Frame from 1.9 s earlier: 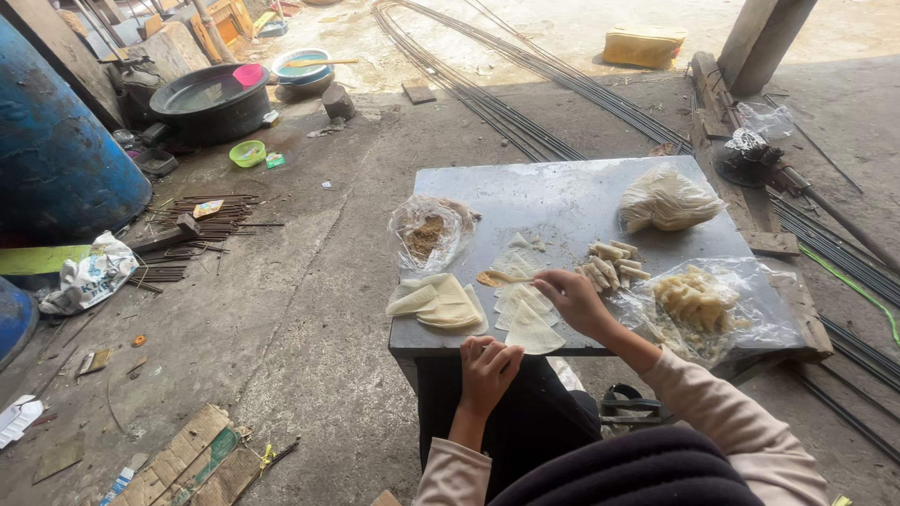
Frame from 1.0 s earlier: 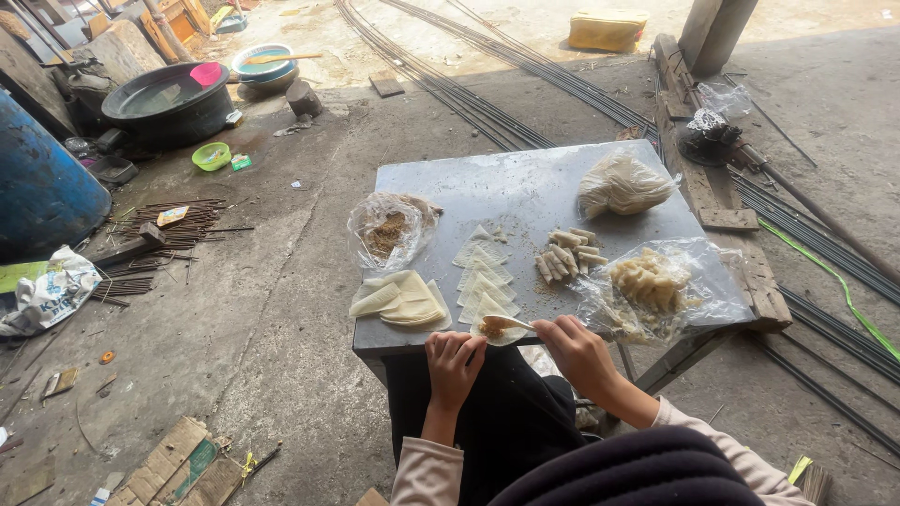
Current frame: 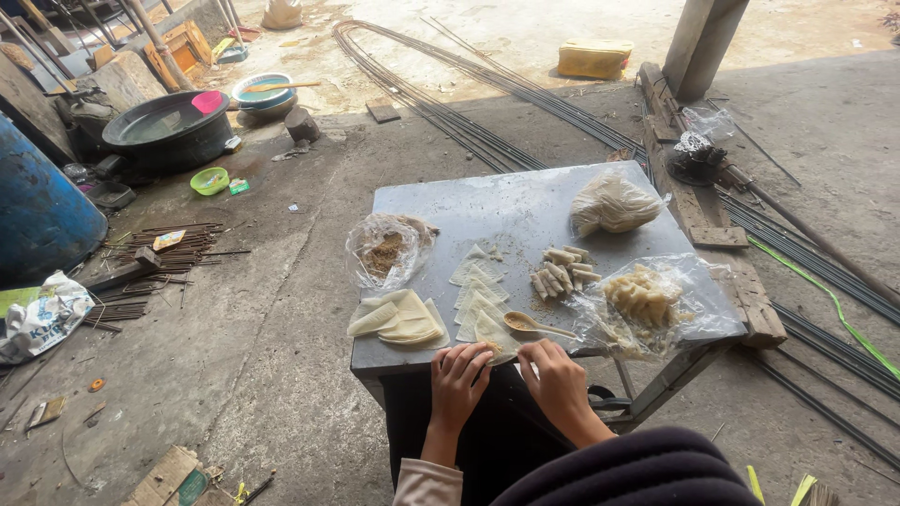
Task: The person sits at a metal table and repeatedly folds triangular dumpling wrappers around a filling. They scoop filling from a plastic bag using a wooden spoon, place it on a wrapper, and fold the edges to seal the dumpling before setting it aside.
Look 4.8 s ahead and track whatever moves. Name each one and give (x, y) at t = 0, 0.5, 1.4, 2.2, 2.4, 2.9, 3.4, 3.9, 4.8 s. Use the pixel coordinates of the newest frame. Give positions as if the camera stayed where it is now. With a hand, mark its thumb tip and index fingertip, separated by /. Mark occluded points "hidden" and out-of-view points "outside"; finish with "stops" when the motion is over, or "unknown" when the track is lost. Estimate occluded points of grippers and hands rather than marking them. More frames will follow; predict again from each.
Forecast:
triangular dumpling wrapper: (496, 340) (490, 343) (487, 343) (483, 341) (482, 337) (481, 333) (478, 328) (478, 325) (527, 289)
left hand: (489, 365)/(487, 353) (489, 363)/(486, 353) (481, 345)/(476, 341) (482, 343)/(480, 340) (481, 345)/(482, 338) (479, 333)/(476, 332) (476, 335)/(474, 325) (474, 334)/(471, 321) (475, 340)/(471, 336)
right hand: (517, 357)/(520, 350) (500, 365)/(501, 346) (489, 342)/(497, 340) (491, 344)/(489, 336) (491, 343)/(488, 337) (486, 333)/(486, 330) (485, 329)/(484, 329) (486, 329)/(481, 320) (484, 302)/(482, 293)

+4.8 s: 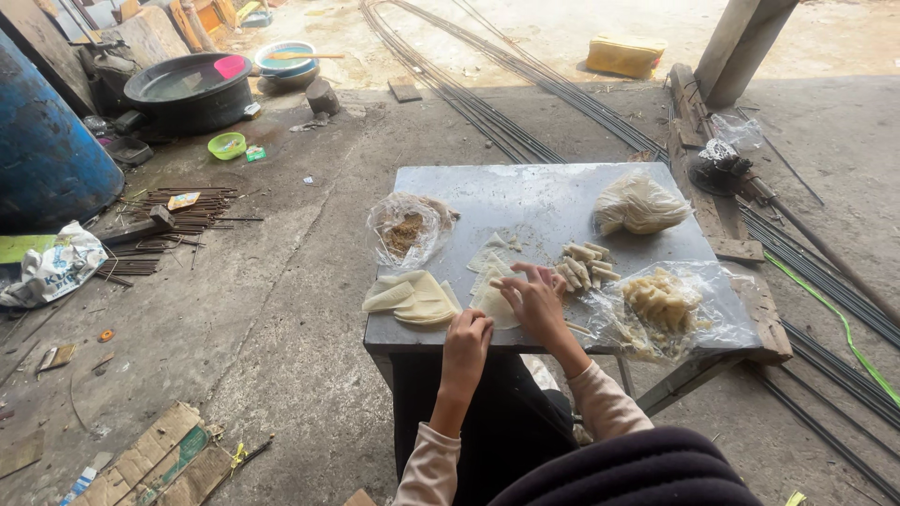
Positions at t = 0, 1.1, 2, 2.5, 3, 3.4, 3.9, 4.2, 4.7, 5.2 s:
wooden spoon: (572, 326) (516, 248) (418, 228) (515, 281) (541, 319) (545, 319) (566, 306) (564, 309) (566, 302) (566, 302)
triangular dumpling wrapper: (494, 305) (494, 305) (494, 305) (494, 305) (494, 305) (542, 309) (544, 318) (547, 319) (537, 312) (520, 304)
left hand: (494, 326)/(490, 322) (492, 338)/(488, 329) (489, 337)/(472, 317) (504, 339)/(494, 319) (505, 341)/(501, 335) (504, 336)/(502, 330) (510, 340)/(512, 323) (513, 344)/(519, 331) (517, 340)/(515, 331) (508, 323)/(504, 320)
right hand: (504, 289)/(502, 279) (528, 249)/(533, 250) (437, 223)/(433, 224) (533, 276)/(526, 277) (556, 317)/(553, 313) (567, 327)/(559, 316) (574, 311)/(573, 305) (561, 326)/(571, 324) (530, 341)/(529, 322) (515, 320)/(518, 318)

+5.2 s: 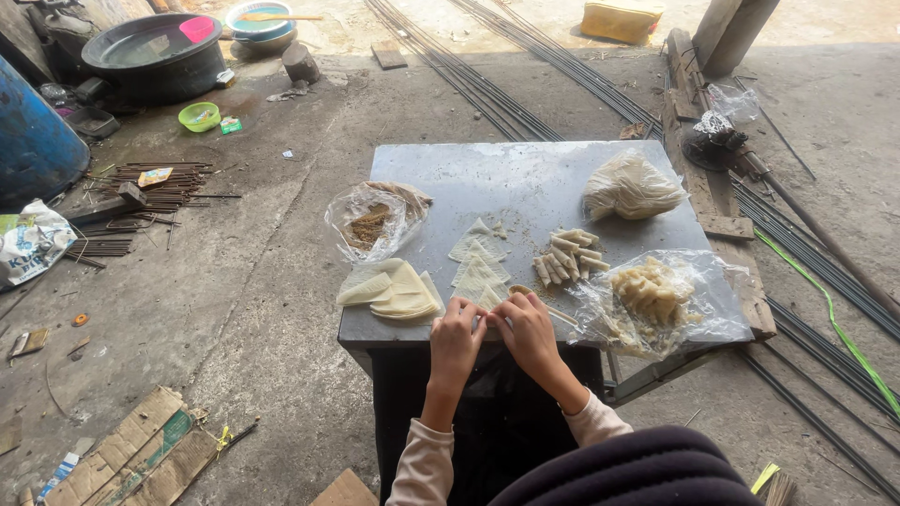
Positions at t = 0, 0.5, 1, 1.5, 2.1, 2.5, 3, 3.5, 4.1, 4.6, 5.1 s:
triangular dumpling wrapper: (489, 312) (491, 310) (493, 310) (491, 311) (493, 310) (490, 309) (492, 310) (490, 305) (497, 297) (587, 244) hidden
left hand: (485, 319)/(481, 314) (492, 317)/(487, 312) (491, 313)/(492, 311) (493, 318)/(490, 312) (493, 325)/(490, 314) (490, 321)/(488, 311) (487, 319)/(484, 311) (486, 316)/(483, 306) (489, 309)/(490, 291) (493, 308)/(489, 292) (477, 301)/(467, 284)
right hand: (492, 315)/(495, 313) (496, 325)/(495, 311) (498, 318)/(500, 310) (498, 318)/(500, 311) (497, 320)/(498, 313) (502, 318)/(496, 311) (493, 323)/(496, 312) (492, 314)/(492, 307) (505, 308)/(517, 278) (576, 254)/(582, 245) (559, 311)/(569, 305)

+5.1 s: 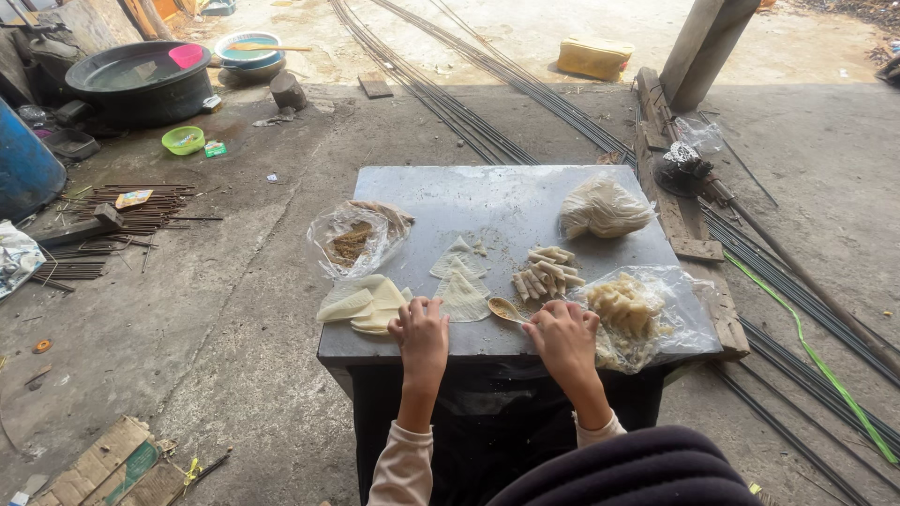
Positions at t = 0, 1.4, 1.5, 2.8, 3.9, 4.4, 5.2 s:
wooden spoon: (517, 316) (351, 235) (353, 230) (376, 226) (464, 280) (498, 303) (492, 309)
triangular dumpling wrapper: (463, 301) (463, 301) (463, 301) (463, 301) (463, 301) (457, 302) (453, 321)
left hand: (449, 319)/(439, 302) (437, 318)/(435, 308) (425, 308)/(421, 298) (347, 236)/(331, 229) (430, 329)/(432, 308) (439, 318)/(439, 308) (434, 322)/(435, 315)
right hand: (528, 327)/(538, 320) (358, 222)/(366, 229) (362, 221)/(371, 227) (395, 216)/(399, 219) (482, 273)/(482, 281) (516, 297)/(514, 306) (514, 305)/(513, 313)

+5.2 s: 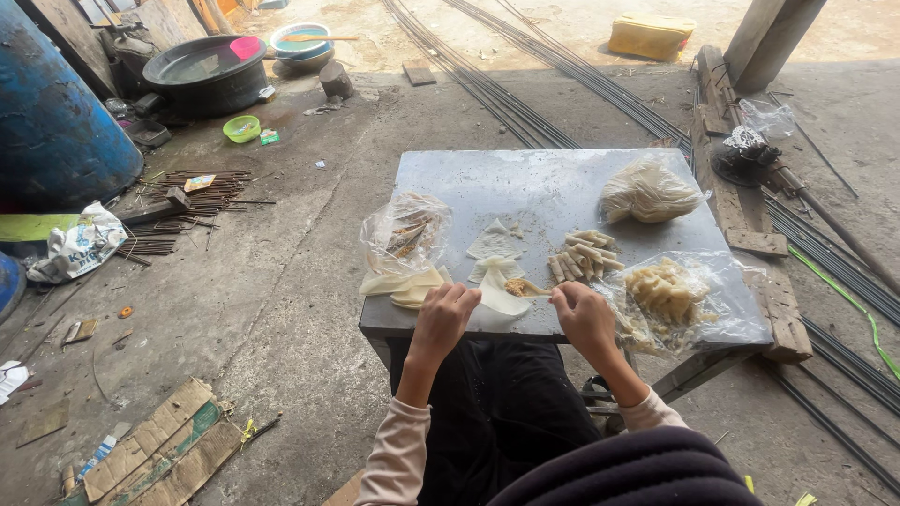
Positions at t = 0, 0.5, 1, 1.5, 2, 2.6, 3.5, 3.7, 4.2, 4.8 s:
wooden spoon: (534, 291) (517, 310) (521, 311) (555, 307) stops
left hand: (476, 301)/(477, 295) (469, 321)/(467, 318) (476, 317)/(474, 313) (489, 324)/(491, 313) (490, 330)/(494, 315) (488, 316)/(486, 309) (491, 314)/(491, 306) (490, 312)/(489, 308) (491, 320)/(486, 313) (486, 319)/(483, 314)
right hand: (557, 289)/(555, 297) (533, 309)/(536, 308) (538, 310)/(541, 306) (571, 305)/(578, 305) (526, 333)/(525, 320) (498, 326)/(501, 314) (499, 308)/(497, 307) (496, 314)/(498, 311) (496, 314)/(495, 316) (493, 322)/(494, 316)

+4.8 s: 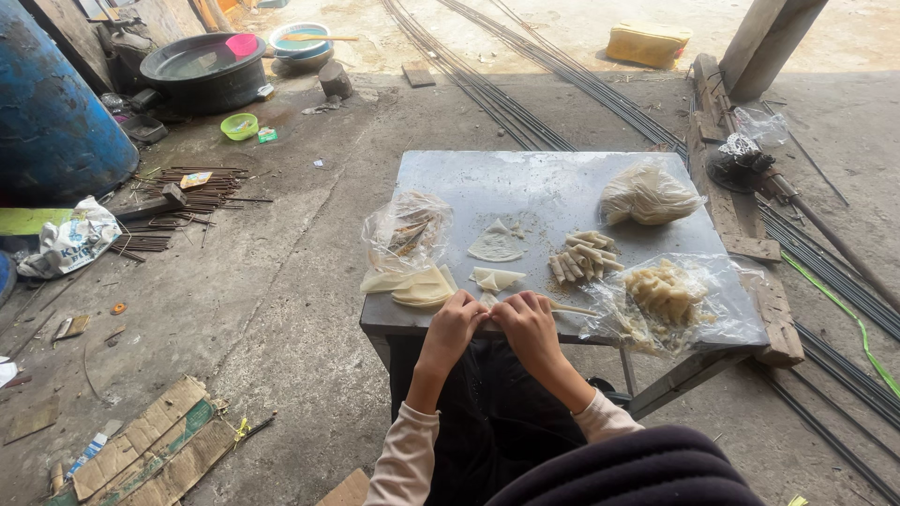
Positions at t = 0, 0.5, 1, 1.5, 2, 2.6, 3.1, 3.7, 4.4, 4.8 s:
triangular dumpling wrapper: (488, 306) (485, 307) (482, 306) (481, 303) (481, 300) (480, 294) (493, 298) (511, 316) (528, 274) (599, 238)
triangular dumpling wrapper: (496, 280) (496, 280) (496, 280) (496, 280) (496, 280) (496, 280) (496, 280) (508, 310) (510, 301) (505, 303)
left hand: (487, 317)/(484, 311) (485, 317)/(480, 313) (481, 311)/(476, 308) (480, 308)/(475, 304) (479, 307)/(476, 299) (472, 298)/(471, 285) (483, 303)/(482, 293) (498, 306)/(495, 300) (499, 313)/(497, 278) (491, 319)/(490, 302)
right hand: (495, 320)/(495, 314) (493, 316)/(493, 310) (494, 313)/(486, 309) (487, 311)/(485, 302) (490, 305)/(487, 299) (493, 295)/(490, 290) (501, 301)/(504, 298) (524, 324)/(527, 313) (540, 275)/(542, 262) (606, 226)/(606, 222)

